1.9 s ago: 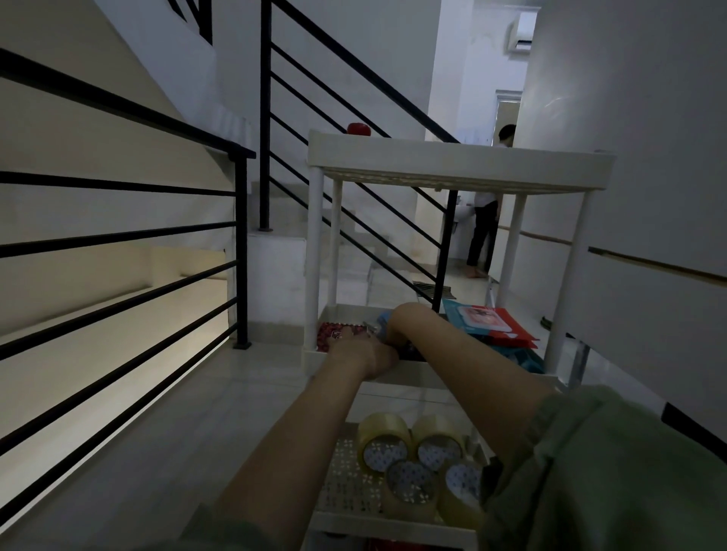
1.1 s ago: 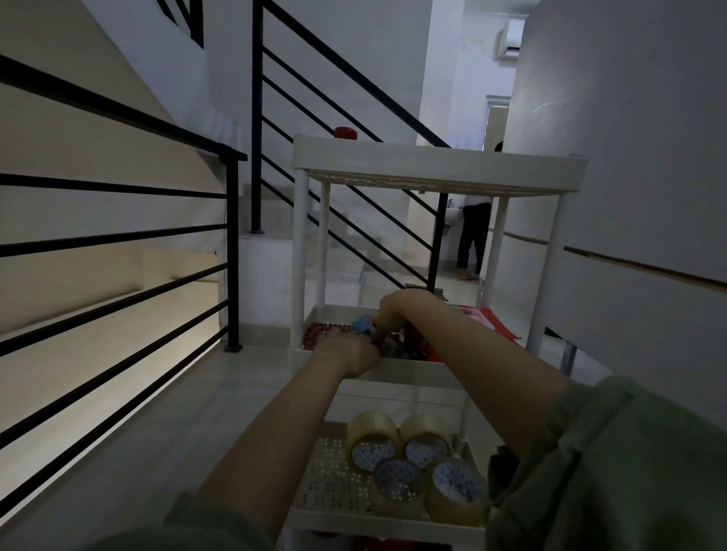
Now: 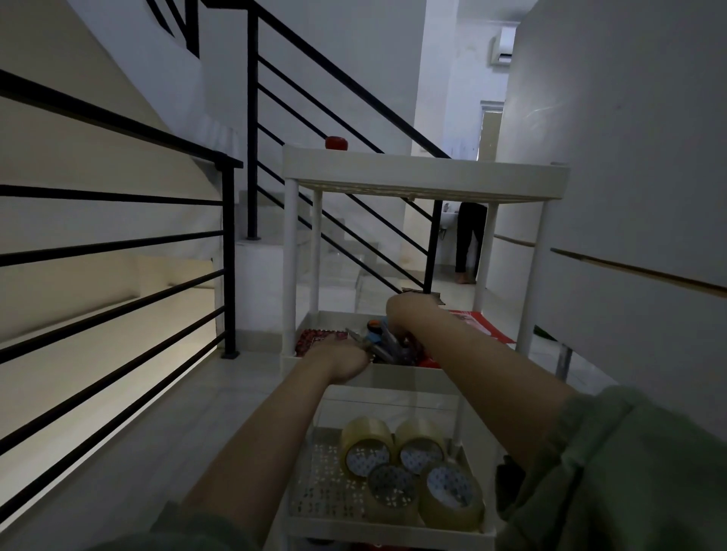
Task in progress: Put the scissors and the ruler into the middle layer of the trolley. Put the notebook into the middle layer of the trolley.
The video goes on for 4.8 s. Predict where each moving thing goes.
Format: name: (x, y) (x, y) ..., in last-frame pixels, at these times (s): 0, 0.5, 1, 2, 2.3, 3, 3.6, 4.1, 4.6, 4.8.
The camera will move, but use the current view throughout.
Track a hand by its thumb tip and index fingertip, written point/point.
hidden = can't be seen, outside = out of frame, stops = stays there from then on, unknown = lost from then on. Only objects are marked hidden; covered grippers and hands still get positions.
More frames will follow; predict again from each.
left hand: (362, 351)/(367, 351) (362, 346)/(357, 346) (365, 359)/(351, 363) outside outside outside outside outside outside outside
right hand: (400, 333)/(403, 321) (386, 312)/(395, 300) (385, 318)/(389, 313) outside outside outside outside outside outside outside

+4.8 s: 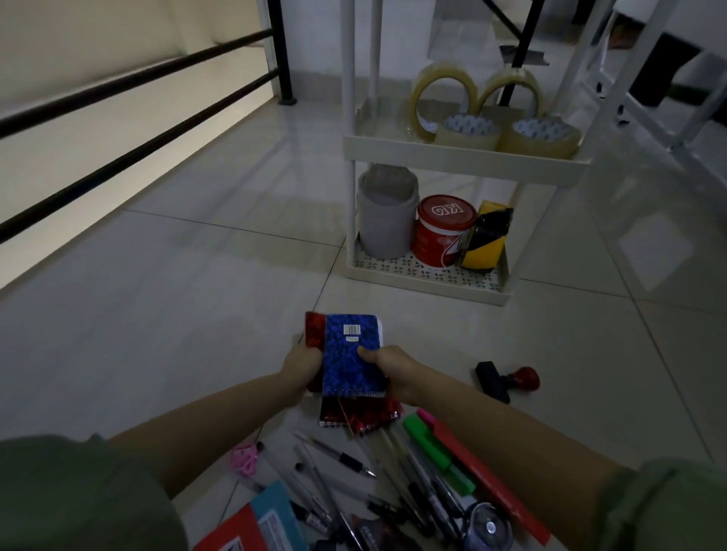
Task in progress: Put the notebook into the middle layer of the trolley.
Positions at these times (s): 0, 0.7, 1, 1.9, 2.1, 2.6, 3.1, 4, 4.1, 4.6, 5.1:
stack of red and blue spiral notebooks: (350, 358) (393, 361) (390, 371) (389, 334) (382, 355) (381, 349) (409, 187) outside outside outside outside
left hand: (332, 350)/(333, 350) (372, 380)/(322, 365) (367, 378)/(360, 375) (383, 336)/(376, 306) (387, 354)/(375, 324) (391, 357)/(366, 321) (402, 181)/(404, 183) outside outside outside outside
right hand: (356, 351)/(355, 357) (387, 366)/(390, 360) (384, 375)/(383, 372) (386, 347)/(388, 313) (384, 358)/(385, 327) (385, 358)/(392, 322) (408, 179)/(405, 190) outside outside outside outside

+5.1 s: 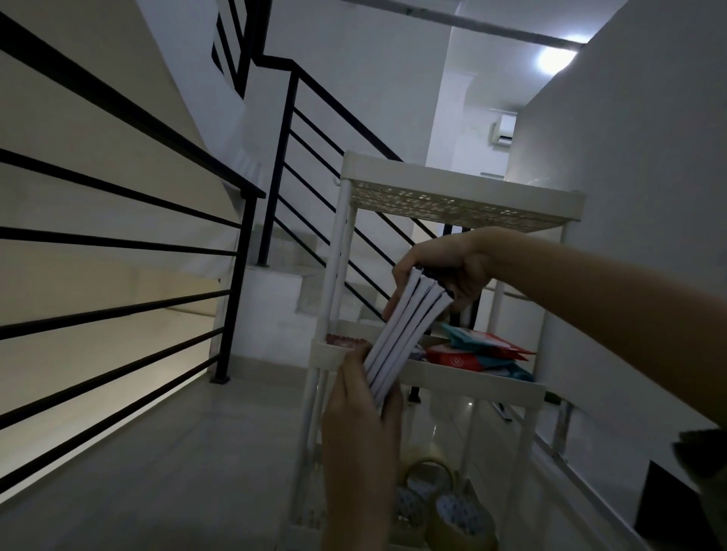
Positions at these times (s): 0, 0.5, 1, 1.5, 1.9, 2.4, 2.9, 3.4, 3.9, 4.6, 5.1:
stack of red and blue spiral notebooks: (406, 332) (350, 349) (403, 301) (353, 324) (350, 333) stops
left hand: (408, 371)/(363, 328) (356, 358)/(359, 359) (366, 360)/(338, 352) (361, 386)/(329, 364) (358, 390)/(329, 367) (363, 384)/(334, 357) (375, 388)/(352, 361) (385, 395)/(360, 366) (391, 402)/(365, 370) (401, 396)/(376, 368) (414, 396)/(389, 369)
right hand: (394, 292)/(392, 317) (370, 364)/(366, 385) (401, 296)/(409, 319) (352, 315)/(362, 329) (340, 325)/(353, 339) (360, 307)/(381, 322) (393, 309)/(397, 315) (383, 344)/(404, 336) (387, 338)/(403, 333) (345, 334)/(361, 332) (336, 334)/(357, 337)

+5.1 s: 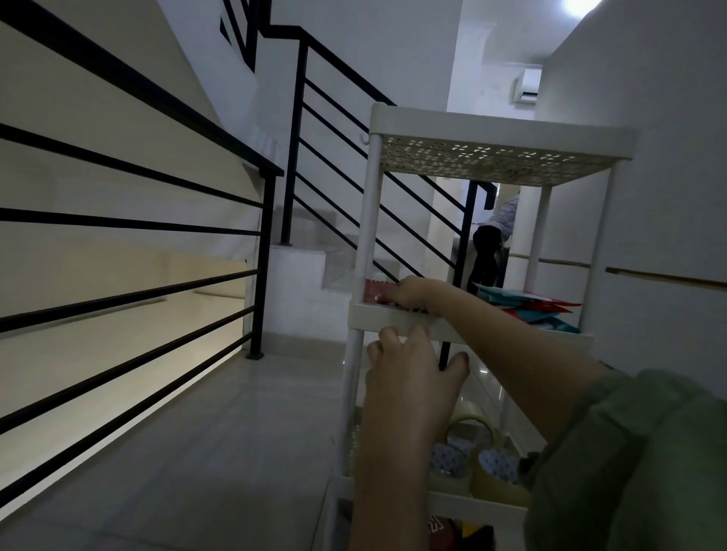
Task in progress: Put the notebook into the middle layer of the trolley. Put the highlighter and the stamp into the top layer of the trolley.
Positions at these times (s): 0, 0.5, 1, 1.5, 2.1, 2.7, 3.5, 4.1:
left hand: (463, 345)/(433, 323) (486, 418)/(445, 380) outside outside unknown
right hand: (372, 296)/(393, 300) (424, 340)/(428, 348) outside outside unknown

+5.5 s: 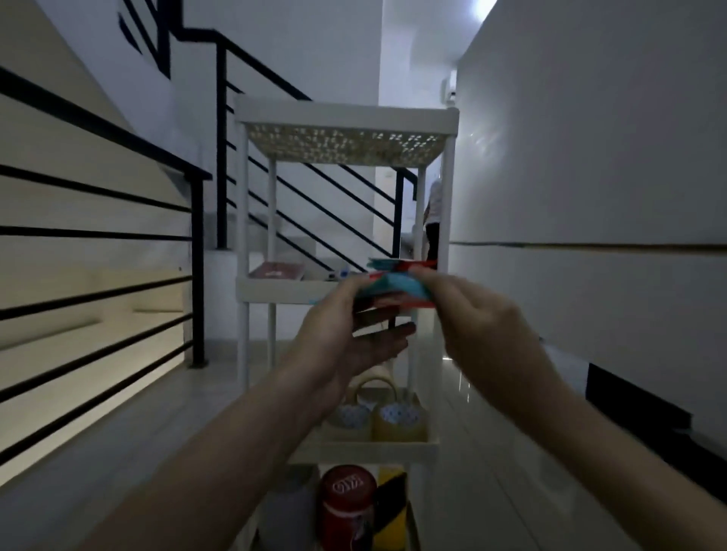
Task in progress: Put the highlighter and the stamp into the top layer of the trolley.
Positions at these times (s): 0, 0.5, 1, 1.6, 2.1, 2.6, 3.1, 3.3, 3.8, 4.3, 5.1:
red and teal packet: (398, 290) (372, 207) (382, 256) (391, 260) stops
left hand: (370, 278)/(391, 284) (336, 336)/(347, 338) (339, 343)/(348, 342) (343, 333)/(349, 326) outside outside outside outside outside outside outside
right hand: (423, 311)/(411, 281) (387, 212)/(382, 183) (395, 254)/(389, 243) (390, 243)/(375, 218) outside outside outside outside outside outside unknown

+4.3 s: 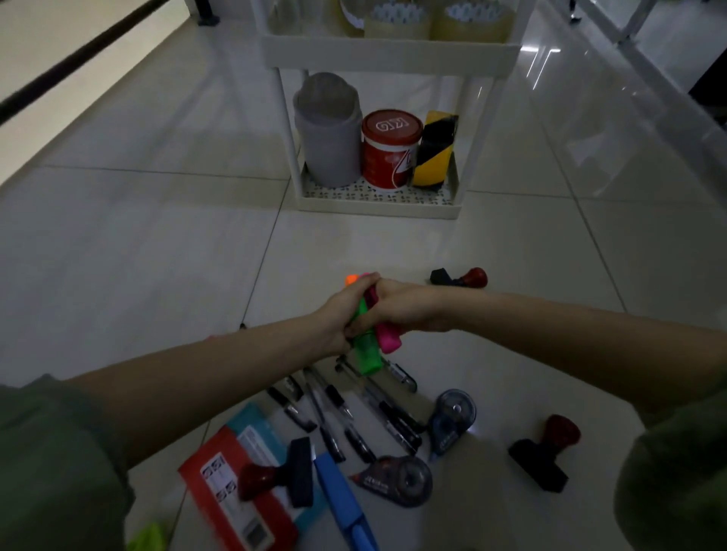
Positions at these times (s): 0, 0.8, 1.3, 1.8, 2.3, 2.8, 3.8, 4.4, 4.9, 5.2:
red and teal packet: (250, 483) (250, 483) (250, 483) (256, 507) (269, 443) (291, 373) outside hidden outside outside
bunch of orange, pink and green highlighters: (370, 325) (193, 412) (196, 443) (196, 484) (193, 477) (242, 462) hidden hidden hidden hidden
black stamp with red handle: (282, 475) (282, 475) (282, 475) (282, 475) (316, 463) (315, 463) hidden hidden hidden hidden
blue highlighter: (345, 503) (345, 503) (337, 485) (347, 496) (347, 496) (347, 496) hidden hidden hidden hidden
left hand: (377, 278)/(388, 292) (247, 375)/(243, 378) (238, 413)/(229, 416) (232, 451)/(220, 457) (231, 437)/(217, 446) (268, 414)/(218, 413) outside unknown
right hand: (345, 332)/(342, 319) (359, 525)/(336, 436) (338, 467)/(363, 450) (244, 440)/(256, 428) (297, 397)/(292, 394) (321, 349)/(322, 338) outside unknown

